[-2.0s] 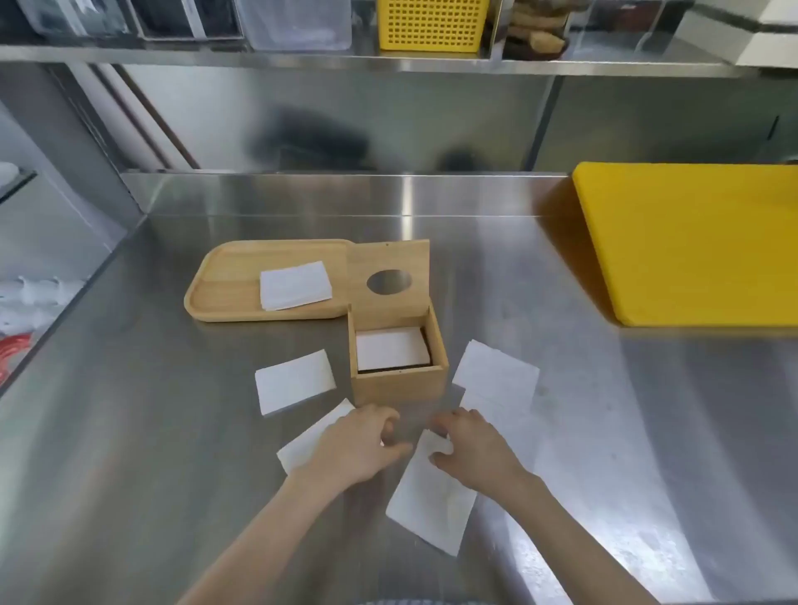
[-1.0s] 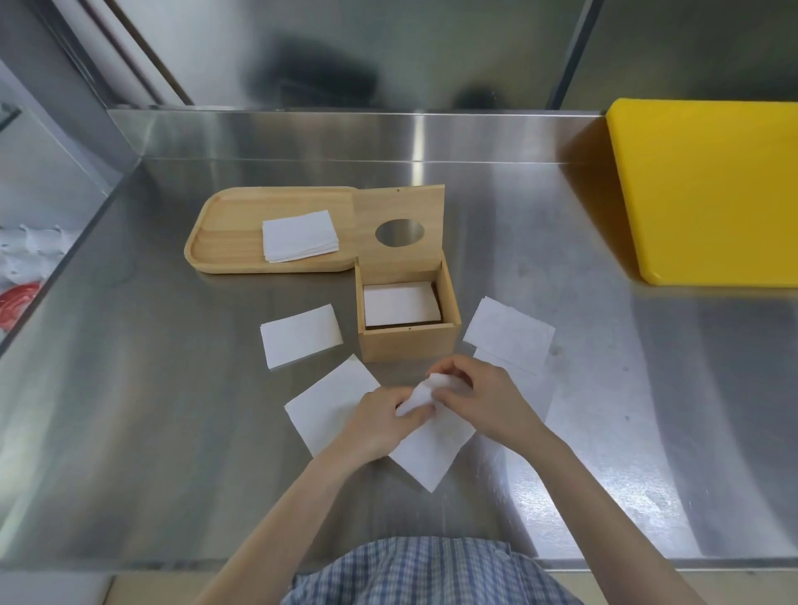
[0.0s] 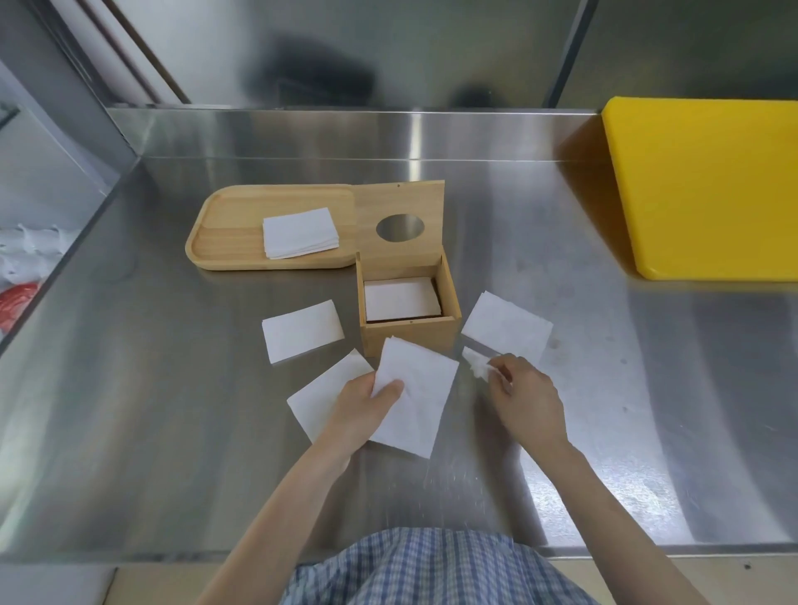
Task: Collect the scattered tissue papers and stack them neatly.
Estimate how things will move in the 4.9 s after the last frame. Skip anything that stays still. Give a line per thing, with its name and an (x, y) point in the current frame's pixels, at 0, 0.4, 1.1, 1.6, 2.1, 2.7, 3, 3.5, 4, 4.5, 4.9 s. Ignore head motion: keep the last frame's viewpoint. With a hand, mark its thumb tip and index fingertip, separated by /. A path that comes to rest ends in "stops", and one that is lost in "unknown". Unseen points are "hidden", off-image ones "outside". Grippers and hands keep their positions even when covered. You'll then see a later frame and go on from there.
white tissue paper: (489, 371) (477, 380) (410, 392) (388, 402) (330, 404) (318, 406) (336, 406) hidden hidden hidden hidden
white tissue paper: (332, 398) (332, 398) (332, 398) (332, 398) (332, 398) (352, 411) (364, 399) (352, 418) (406, 406) (449, 371) (444, 369)
left hand: (397, 371)/(404, 380) (387, 373)/(401, 382) (393, 374)/(412, 379) (367, 380)/(387, 384) (311, 395)/(328, 395) (305, 395)/(321, 397) (320, 394)/(340, 390) (337, 374)/(371, 376) (394, 386)/(410, 387) (423, 369)/(433, 372) (419, 368)/(427, 373)
right hand: (498, 366)/(490, 364) (492, 344)/(468, 343) (422, 366)/(414, 353) (400, 379)/(406, 357) (371, 381)/(389, 367) (390, 376)/(392, 360) (404, 336)/(399, 338) (389, 362)/(389, 355) (439, 345)/(434, 348) (509, 323)/(525, 302) (506, 331)/(521, 320)

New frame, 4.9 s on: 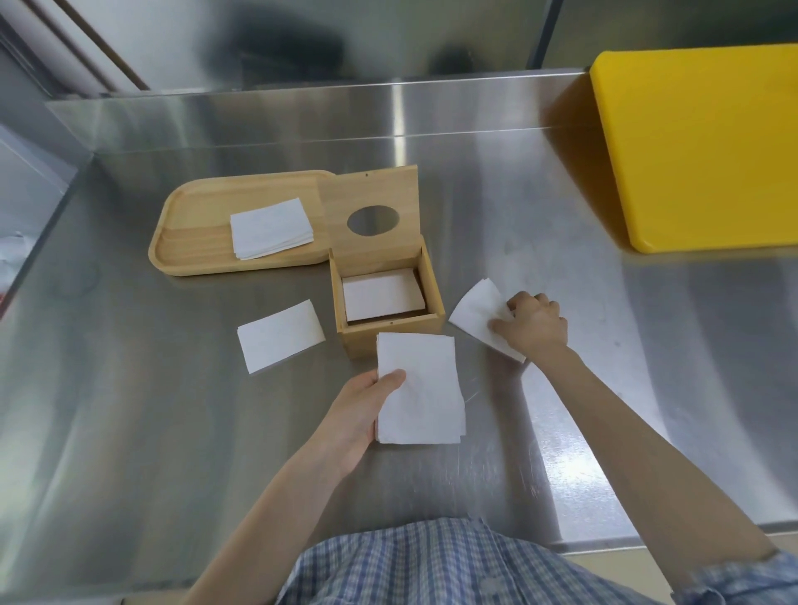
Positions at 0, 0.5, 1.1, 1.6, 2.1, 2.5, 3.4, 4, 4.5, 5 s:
white tissue paper: (420, 388) (402, 418) hidden hidden hidden hidden hidden hidden hidden hidden
white tissue paper: (487, 319) (487, 327) (377, 385) (357, 409) (244, 417) (186, 389) (192, 400) hidden hidden hidden
white tissue paper: (281, 336) (281, 336) (281, 336) (281, 336) (281, 336) (273, 332) (230, 340) (206, 393) (197, 378) (220, 355)
left hand: (402, 371)/(412, 374) (397, 375)/(408, 376) (358, 378)/(390, 371) (334, 399)/(358, 392) (229, 405)/(246, 401) (174, 380)/(190, 376) (176, 389)/(203, 380) (182, 383)/(213, 375) (174, 376)/(199, 359) (199, 364)/(218, 338)
right hand: (495, 321)/(511, 307) (482, 327)/(485, 315) (385, 375)/(381, 365) (362, 402)/(371, 382) (290, 370)/(297, 352) (285, 344)/(278, 325) (232, 341)/(219, 332) (206, 386)/(219, 369) (209, 376)/(253, 355) (259, 375)/(255, 365)

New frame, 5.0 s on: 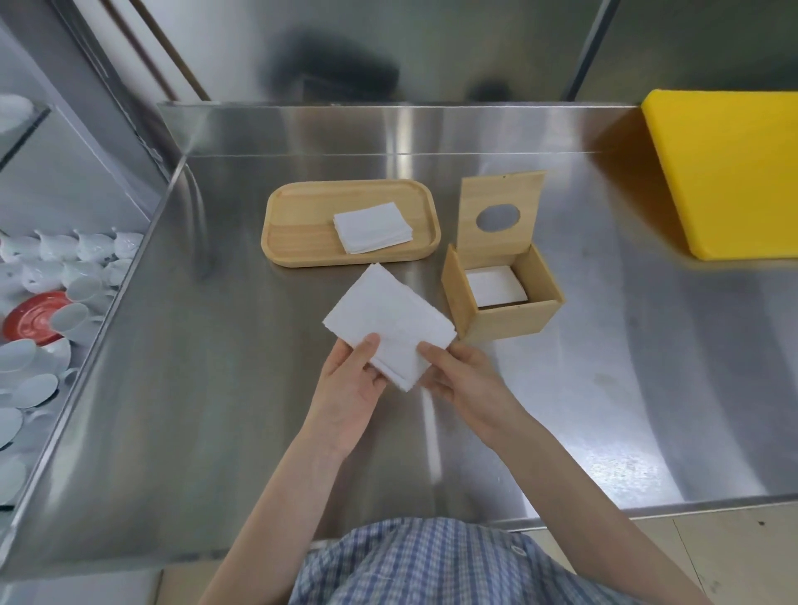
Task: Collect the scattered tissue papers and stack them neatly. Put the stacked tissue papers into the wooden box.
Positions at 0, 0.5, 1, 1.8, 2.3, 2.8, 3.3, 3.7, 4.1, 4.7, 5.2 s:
white tissue paper: (389, 326) (486, 324) (510, 277) (496, 286) (504, 287) (491, 282) (484, 293) stops
stack of white tissues: (372, 228) (372, 228) (372, 228) (372, 228) (372, 228) (372, 228) (372, 228) (372, 228) (370, 226) (374, 236) (370, 209)
left hand: (377, 332)/(389, 310) (443, 320)/(453, 318) (475, 270)/(473, 276) (457, 277)/(451, 271) (489, 273)/(478, 268) (493, 291)/(473, 286) (449, 234)/(444, 234) (372, 217)/(369, 219) (343, 219)/(329, 218) (351, 227)/(339, 235) (355, 210)/(344, 217)
right hand: (422, 345)/(413, 337) (520, 314)/(517, 314) (544, 265)/(549, 276) (536, 266)/(533, 279) (528, 271)/(516, 266) (519, 289)/(516, 298) (491, 246)/(476, 248) (425, 235)/(412, 235) (391, 219)/(402, 212) (384, 233)/(409, 223) (379, 205)/(391, 193)

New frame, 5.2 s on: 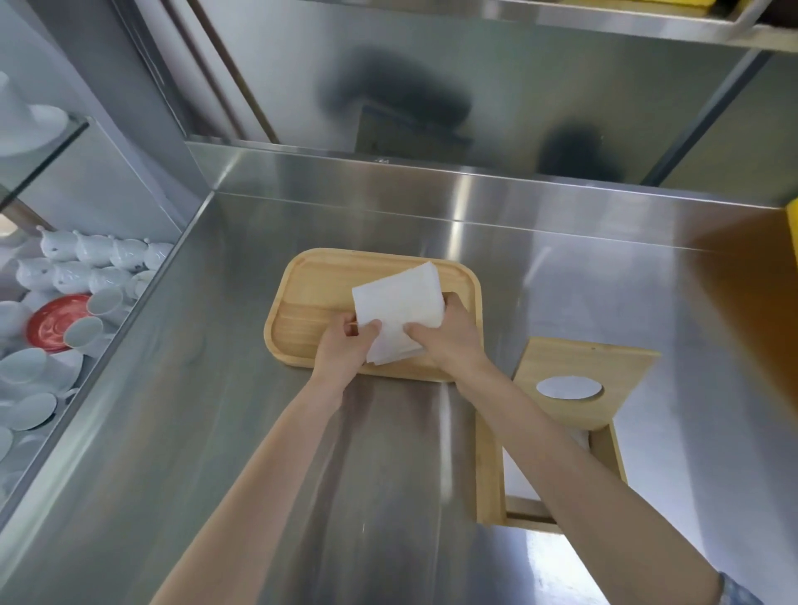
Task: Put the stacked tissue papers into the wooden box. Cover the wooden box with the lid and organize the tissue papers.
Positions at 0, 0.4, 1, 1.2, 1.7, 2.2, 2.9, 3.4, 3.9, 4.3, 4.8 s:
stack of white tissues: (399, 312) (429, 378) (538, 517) (576, 522) (587, 503) (586, 512) (573, 500) (639, 595) stops
wooden box lid with oval hole: (570, 387) (570, 387) (570, 387) (570, 387) (570, 387) (570, 387) (570, 387) (570, 387) (573, 394) (580, 459) (565, 473)
left hand: (378, 319)/(365, 316) (387, 377)/(408, 375) (476, 469)/(491, 476) (508, 464)/(498, 456) (523, 445)/(510, 427) (540, 449)/(519, 414) (538, 484)/(513, 443) (554, 416)/(547, 393) (550, 367)/(551, 332) (550, 488)/(542, 468) (525, 536)/(521, 514)
right hand: (409, 323)/(428, 301) (432, 396)/(439, 356) (580, 485)/(568, 472) (612, 485)/(609, 459) (621, 465)/(611, 434) (594, 481)/(604, 454) (572, 481)/(565, 461) (650, 421)/(640, 366) (673, 386)/(654, 352) (658, 496)/(642, 474) (629, 548)/(607, 516)

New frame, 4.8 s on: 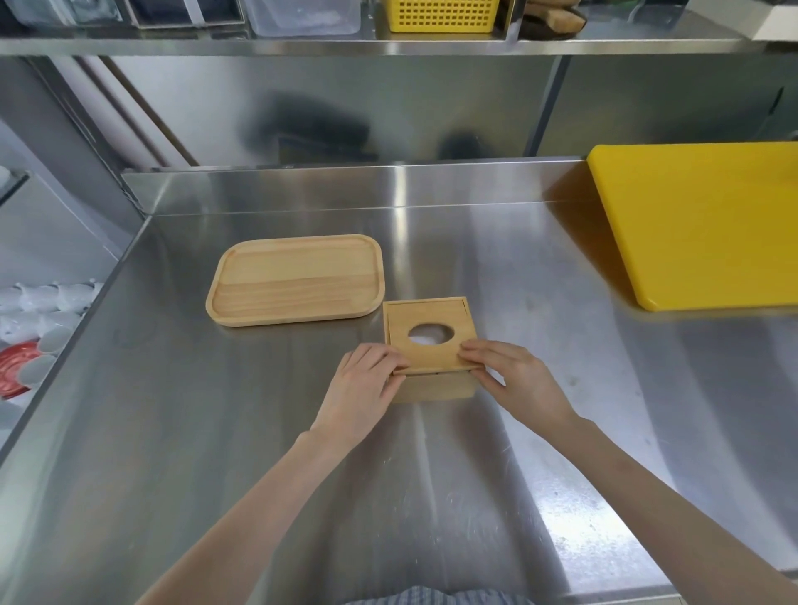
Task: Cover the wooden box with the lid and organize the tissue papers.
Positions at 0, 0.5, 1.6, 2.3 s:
left hand: (400, 372)/(403, 367) (395, 353)/(393, 342) (398, 342)/(385, 336) (402, 343)/(387, 336)
right hand: (476, 371)/(463, 358) (464, 343)/(456, 337) (421, 327)/(418, 328) (436, 316)/(432, 313)

